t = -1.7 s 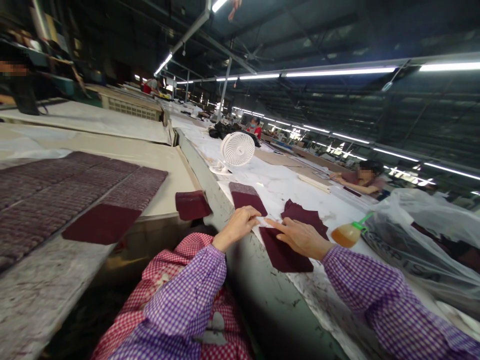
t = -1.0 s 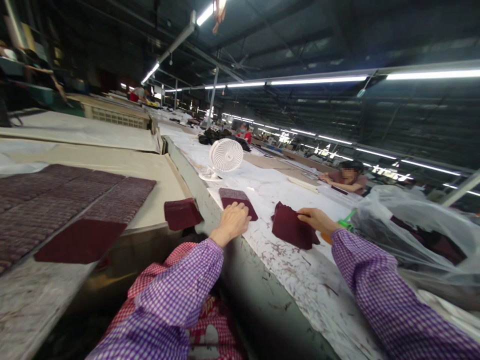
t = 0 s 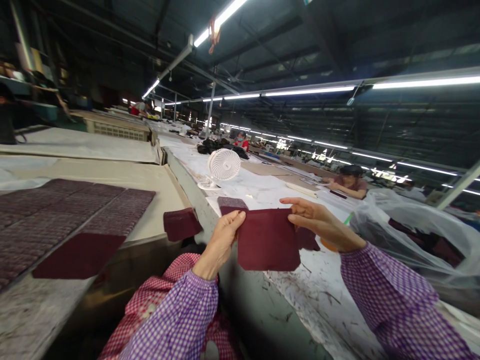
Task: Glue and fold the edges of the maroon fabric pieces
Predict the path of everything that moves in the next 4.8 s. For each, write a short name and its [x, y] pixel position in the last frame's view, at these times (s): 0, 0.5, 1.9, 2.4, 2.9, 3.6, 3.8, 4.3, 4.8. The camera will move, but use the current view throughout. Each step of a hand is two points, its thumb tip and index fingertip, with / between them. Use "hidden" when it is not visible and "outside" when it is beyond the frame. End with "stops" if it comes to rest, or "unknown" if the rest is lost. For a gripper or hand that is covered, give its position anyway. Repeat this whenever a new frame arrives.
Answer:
maroon fabric piece: [268, 240] [274, 243] [281, 280] [270, 277] [273, 288] [269, 280] [274, 284] [267, 288] [262, 275]
left hand: [250, 214]/[251, 221] [247, 220]/[245, 217] [264, 232]/[257, 241] [262, 240]/[263, 246] [261, 242]/[258, 248] [259, 237]/[252, 246] [260, 240]/[251, 251] [265, 248]/[259, 246] [250, 230]/[251, 236]
right hand: [289, 216]/[279, 203] [287, 209]/[282, 204] [272, 229]/[263, 230] [268, 234]/[265, 239] [269, 227]/[269, 236] [267, 231]/[265, 234] [269, 229]/[266, 234] [266, 235]/[264, 242] [262, 231]/[262, 232]

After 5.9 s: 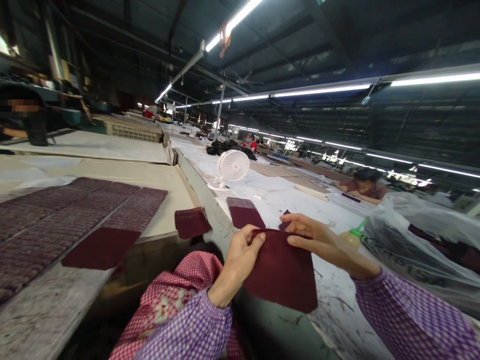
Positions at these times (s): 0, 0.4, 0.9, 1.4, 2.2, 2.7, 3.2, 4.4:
maroon fabric piece: [282, 270] [312, 287] [309, 281] [308, 280] [303, 280] [303, 282] [303, 281] [297, 273]
left hand: [268, 233]/[265, 238] [290, 261]/[282, 246] [283, 248]/[282, 252] [276, 254]/[279, 258] [276, 254]/[277, 260] [270, 250]/[272, 257] [268, 250]/[270, 257] [184, 224]/[182, 221]
right hand: [293, 232]/[283, 220] [302, 256]/[290, 248] [294, 256]/[286, 251] [298, 252]/[289, 244] [300, 261]/[285, 257] [300, 263]/[277, 256] [298, 262]/[277, 257] [285, 257]/[277, 239]

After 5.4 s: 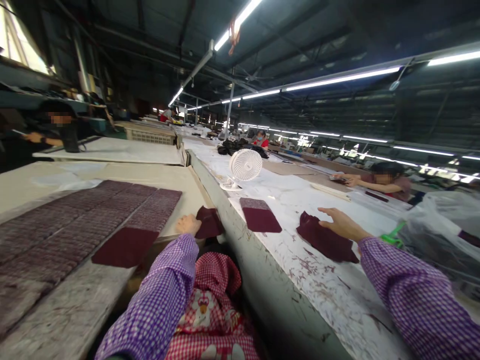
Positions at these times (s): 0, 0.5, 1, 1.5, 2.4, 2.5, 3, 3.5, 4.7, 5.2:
maroon fabric piece: [233, 225] [254, 226] [287, 243] [287, 242] [328, 230] [338, 234] [345, 270] [323, 315] outside outside
maroon fabric piece: hidden [239, 199] [260, 215] [260, 216] [287, 242] [287, 243] [292, 239] stops
right hand: [321, 221]/[316, 210] [286, 224]/[280, 209] [293, 235]/[290, 221] [291, 261]/[288, 261] [348, 227]/[341, 228] [360, 224]/[353, 225] [337, 265]/[338, 270] [326, 261]/[325, 232] [311, 278]/[302, 271] [312, 270]/[302, 266]

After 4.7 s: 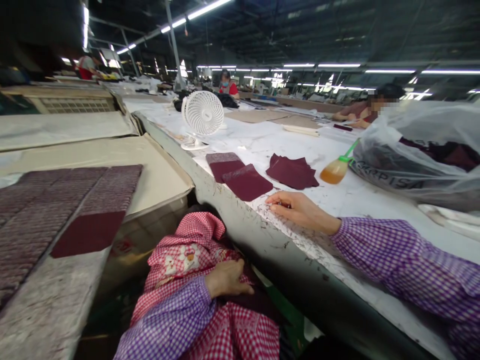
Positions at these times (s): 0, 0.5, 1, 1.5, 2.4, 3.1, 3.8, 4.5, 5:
maroon fabric piece: [257, 298] [252, 272] [260, 201] [279, 222] [284, 219] [286, 219] [284, 218] stops
left hand: [252, 293]/[242, 275] [255, 266]/[265, 256] [241, 198]/[244, 189] [253, 183]/[259, 184] [280, 196]/[284, 194] [277, 194]/[282, 201] [264, 196]/[266, 201] [254, 193]/[255, 198] [249, 195]/[252, 199]
right hand: [273, 207]/[267, 204] [273, 200]/[267, 200] [284, 190]/[261, 184] [285, 202]/[272, 184] [294, 191]/[290, 192] [296, 199]/[289, 197] [293, 199]/[278, 200] [290, 198]/[266, 198] [290, 197]/[264, 199]

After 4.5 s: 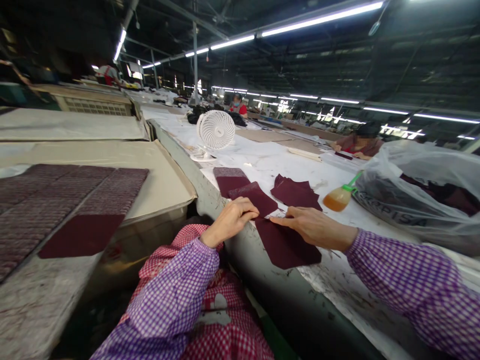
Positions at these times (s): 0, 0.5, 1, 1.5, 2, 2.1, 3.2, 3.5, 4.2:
maroon fabric piece: [287, 243] [287, 244] [287, 244] [288, 243] [297, 198] [296, 196] [296, 192] stops
maroon fabric piece: [255, 198] [255, 198] [255, 198] [253, 200] [253, 200] [254, 199] [280, 245] [279, 247] [286, 239]
left hand: [260, 213]/[261, 218] [255, 215]/[257, 219] [256, 219]/[257, 216] [251, 207]/[253, 207] [249, 216]/[252, 216] [249, 214]/[251, 216] [270, 271]/[266, 270] [276, 216]/[276, 209] [280, 215]/[285, 214]
right hand: [295, 222]/[270, 219] [295, 221]/[269, 219] [291, 219]/[262, 218] [276, 220]/[264, 209] [298, 185]/[300, 184] [300, 183]/[301, 181] [283, 225]/[274, 205] [284, 222]/[277, 208] [297, 211]/[290, 211]

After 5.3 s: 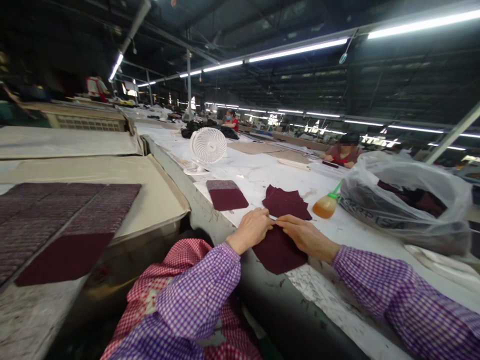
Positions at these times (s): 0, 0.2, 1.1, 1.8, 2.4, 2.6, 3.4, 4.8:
maroon fabric piece: [278, 248] [276, 249] [269, 250] [266, 251] [267, 251] [275, 249] [283, 196] [283, 196]
maroon fabric piece with glued edge: [227, 194] [227, 194] [227, 194] [227, 194] [227, 194] [227, 194] [230, 194] [265, 240]
left hand: [270, 226]/[273, 228] [263, 228]/[264, 231] [247, 223]/[248, 229] [240, 220]/[244, 222] [253, 237]/[256, 231] [246, 223]/[250, 223] [224, 205]/[227, 210] [230, 191]/[252, 208]
right hand: [283, 229]/[271, 225] [285, 229]/[273, 227] [274, 231]/[254, 228] [272, 227]/[247, 227] unknown

